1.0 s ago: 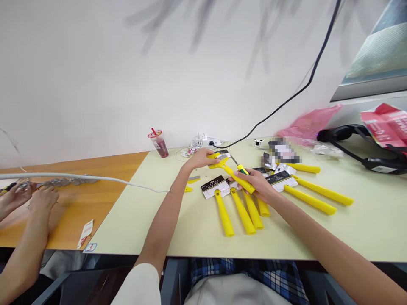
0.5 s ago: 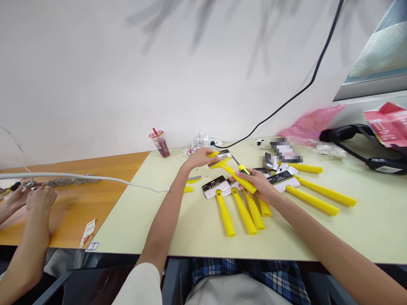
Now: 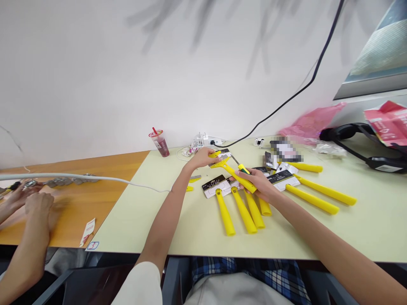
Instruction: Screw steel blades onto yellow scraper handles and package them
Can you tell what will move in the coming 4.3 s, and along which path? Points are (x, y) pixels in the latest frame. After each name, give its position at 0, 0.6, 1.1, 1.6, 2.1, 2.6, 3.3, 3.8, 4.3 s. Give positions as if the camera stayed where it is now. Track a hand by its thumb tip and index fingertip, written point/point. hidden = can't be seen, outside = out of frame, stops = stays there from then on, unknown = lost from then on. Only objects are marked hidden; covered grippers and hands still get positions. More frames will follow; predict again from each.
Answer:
small yellow clamp plate: (215, 155) (216, 155) (215, 153) (213, 152) (218, 155) (222, 158) stops
left hand: (223, 160)/(211, 160) (227, 160)/(209, 158) (225, 158)/(207, 157) (222, 155)/(211, 161) (230, 156)/(211, 159) (236, 157)/(225, 164) (226, 157)/(224, 160) (227, 160)/(220, 161) (231, 156)/(224, 158)

